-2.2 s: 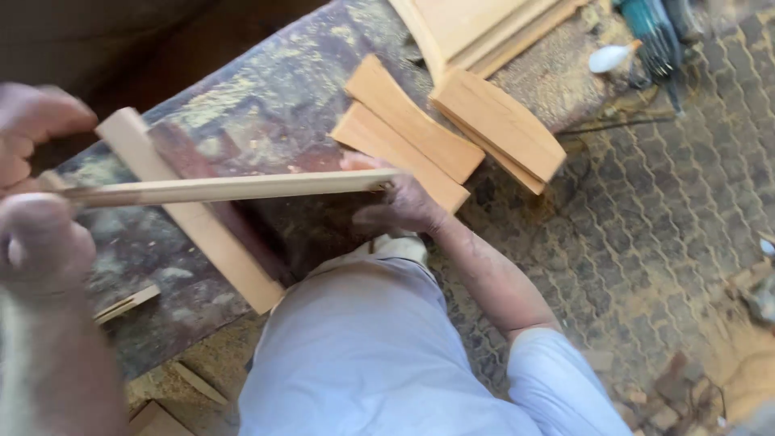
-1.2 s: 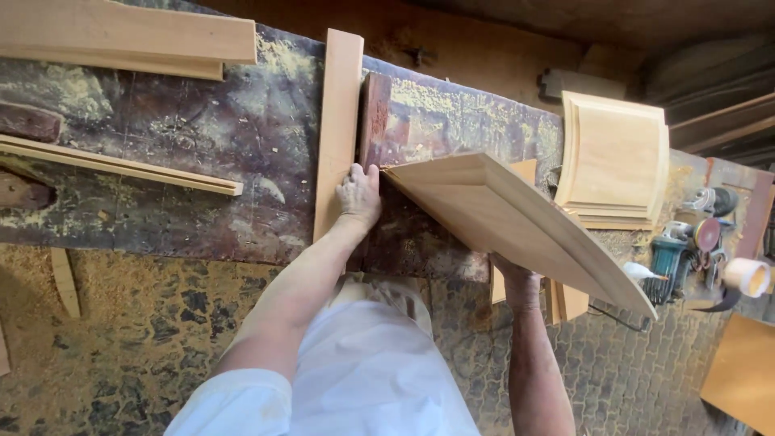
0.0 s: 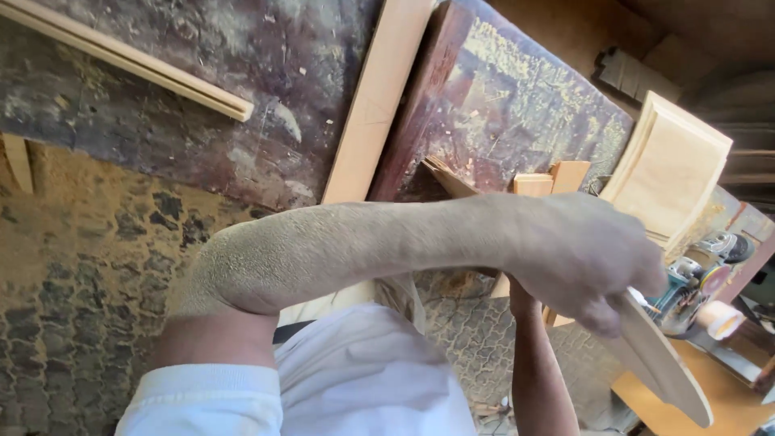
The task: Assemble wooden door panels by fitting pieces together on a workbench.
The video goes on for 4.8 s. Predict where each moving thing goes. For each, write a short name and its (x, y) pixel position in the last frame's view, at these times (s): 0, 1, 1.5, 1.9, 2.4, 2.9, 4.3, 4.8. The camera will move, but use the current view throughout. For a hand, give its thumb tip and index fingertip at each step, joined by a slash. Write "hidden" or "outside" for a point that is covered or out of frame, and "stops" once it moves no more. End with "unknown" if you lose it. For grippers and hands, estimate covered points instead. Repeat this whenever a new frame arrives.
raised wooden door panel: (618, 321) (547, 216) (558, 229) (572, 224) (625, 251) (552, 222) (542, 249) (579, 284)
left hand: (615, 333)/(607, 304) (466, 136)/(481, 106) (406, 165)/(408, 127) (583, 92)/(568, 68) (681, 341)/(662, 332) outside (593, 259)/(650, 230) (562, 359)/(578, 342)
right hand: (511, 264)/(522, 252) (581, 336)/(602, 331) (566, 333)/(592, 306) (567, 328)/(589, 306) (557, 327)/(573, 302) (547, 329)/(571, 296) (529, 293)/(518, 280) (479, 292)/(469, 285)

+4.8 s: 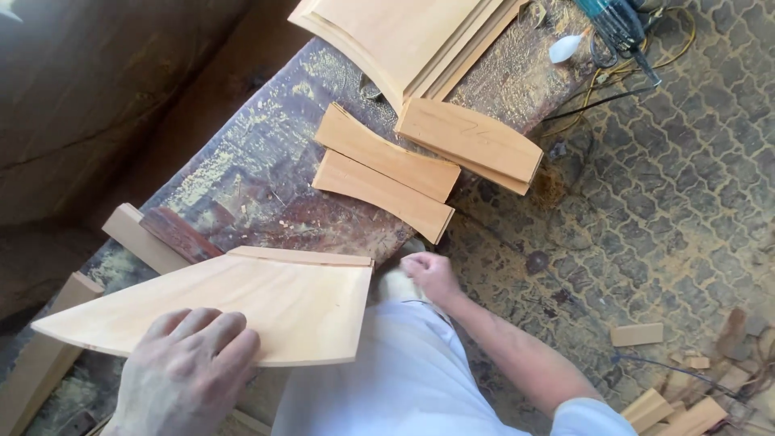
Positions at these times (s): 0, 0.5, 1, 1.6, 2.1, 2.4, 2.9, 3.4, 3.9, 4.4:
raised wooden door panel: (230, 303) (231, 312) (228, 308) (224, 382) stops
curved grooved wooden rail: (387, 155) (387, 155) (392, 155) (364, 131) (219, 271) (199, 296) (181, 349) (186, 340) (174, 330) (156, 272)
curved grooved wooden rail: (383, 194) (383, 194) (375, 198) (336, 267) stops
left hand: (257, 365)/(244, 348) (233, 328)/(199, 323) (247, 294)/(209, 310) (249, 314)/(195, 295) (186, 370)/(174, 329) (178, 350)/(144, 334) (182, 369)/(149, 339) (181, 363)/(148, 344) (179, 346)/(147, 335) (139, 320)/(115, 310)
right hand: (406, 261)/(404, 261) (419, 197)/(434, 163) (410, 208)/(438, 173) (391, 204)/(415, 187) (292, 281)/(283, 250) (282, 331)/(268, 290) (161, 397)/(146, 371) (156, 357)/(180, 355) (171, 421)/(166, 400) (201, 274)/(192, 183)

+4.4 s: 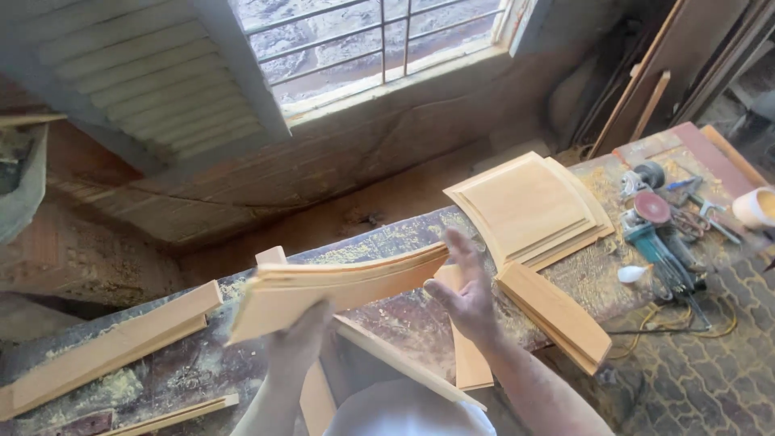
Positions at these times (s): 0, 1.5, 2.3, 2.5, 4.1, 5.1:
raised wooden door panel: (394, 363) (394, 363) (394, 363) (394, 363) (396, 327) (438, 321)
curved grooved wooden rail: (339, 288) (327, 366) (319, 379) (323, 371) (173, 291) (329, 356)
left hand: (331, 309)/(326, 293) (274, 361)/(287, 331) (219, 382)/(242, 359) (221, 375)/(253, 348) (181, 367)/(197, 350) (355, 368)/(356, 362)
right hand: (430, 281)/(447, 233) (438, 343)/(431, 344) (439, 350)/(427, 350) (435, 362)/(430, 344) (455, 370)/(455, 351) (458, 359)/(471, 332)

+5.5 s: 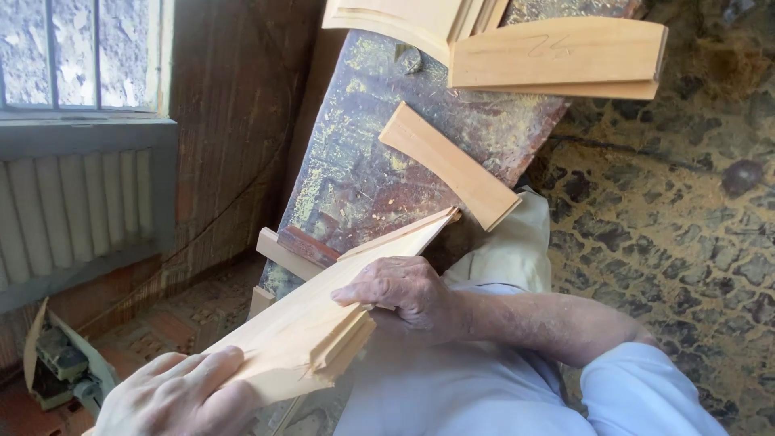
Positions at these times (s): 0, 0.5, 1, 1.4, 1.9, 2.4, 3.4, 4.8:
raised wooden door panel: (321, 297) (326, 290) (334, 278) (333, 270) (328, 270) (322, 285) (291, 322) (329, 283)
curved grooved wooden rail: (272, 363) (266, 350) (265, 381) (250, 409) (259, 403) (276, 363) (310, 269) (252, 290)
left hand: (256, 405)/(239, 403) (245, 380)/(217, 379) (239, 389)/(203, 405) (206, 424)/(204, 390) (213, 428)/(214, 391) (268, 394)/(242, 403) (79, 397)/(74, 358) (272, 309)/(227, 287)
right hand: (357, 313)/(343, 293) (355, 310)/(339, 293) (352, 320)/(339, 299) (350, 317)/(336, 297) (352, 304)/(330, 279) (355, 309)/(336, 283) (384, 287)/(352, 215) (429, 187)/(419, 148)

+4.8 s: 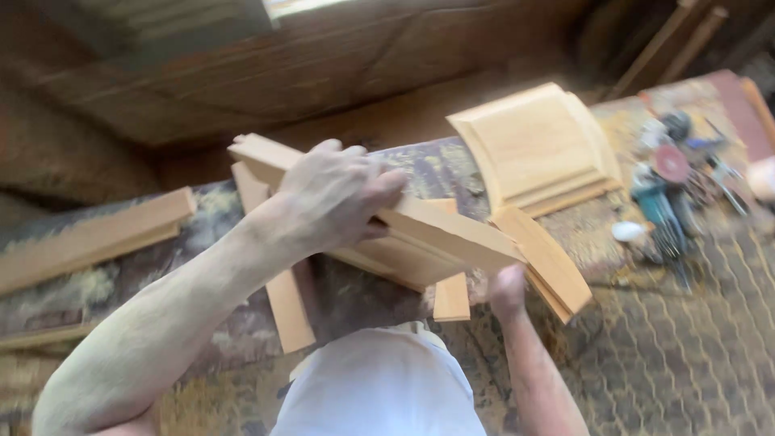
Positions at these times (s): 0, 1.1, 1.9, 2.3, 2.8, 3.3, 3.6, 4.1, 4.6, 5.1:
raised wooden door panel: (394, 257) (317, 219) (197, 256) outside outside (66, 317) (61, 327) (37, 329) (30, 330) outside
curved grooved wooden rail: (394, 212) (178, 164) outside outside outside outside outside outside outside hidden
left hand: (383, 236)/(381, 193) (219, 198)/(178, 163) outside outside outside outside outside outside outside outside
right hand: (483, 263)/(485, 237) (418, 254)/(417, 239) (305, 272)/(310, 251) (172, 309)/(179, 293) (157, 319)/(169, 297) (191, 319)/(197, 306) (189, 319)/(195, 308) (198, 319)/(201, 308) (205, 317)/(208, 304) (227, 255)/(232, 242)

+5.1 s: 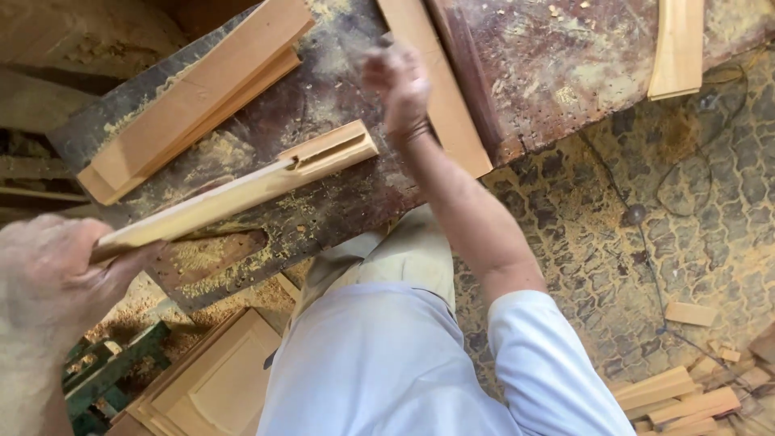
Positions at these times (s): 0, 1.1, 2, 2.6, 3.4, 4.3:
raised wooden door panel: (206, 208) (170, 217) (241, 178) (225, 166) (217, 179) (203, 187)
curved grooved wooden rail: hidden outside outside (11, 295) stops
left hand: (162, 253)/(107, 262) (264, 245)/(210, 194) outside outside outside (205, 193)/(128, 187)
right hand: (399, 50)/(394, 32) (352, 160)/(343, 133) (367, 161)/(328, 108) (200, 215)/(212, 173) (197, 215)/(174, 152) (501, 198)/(503, 183)

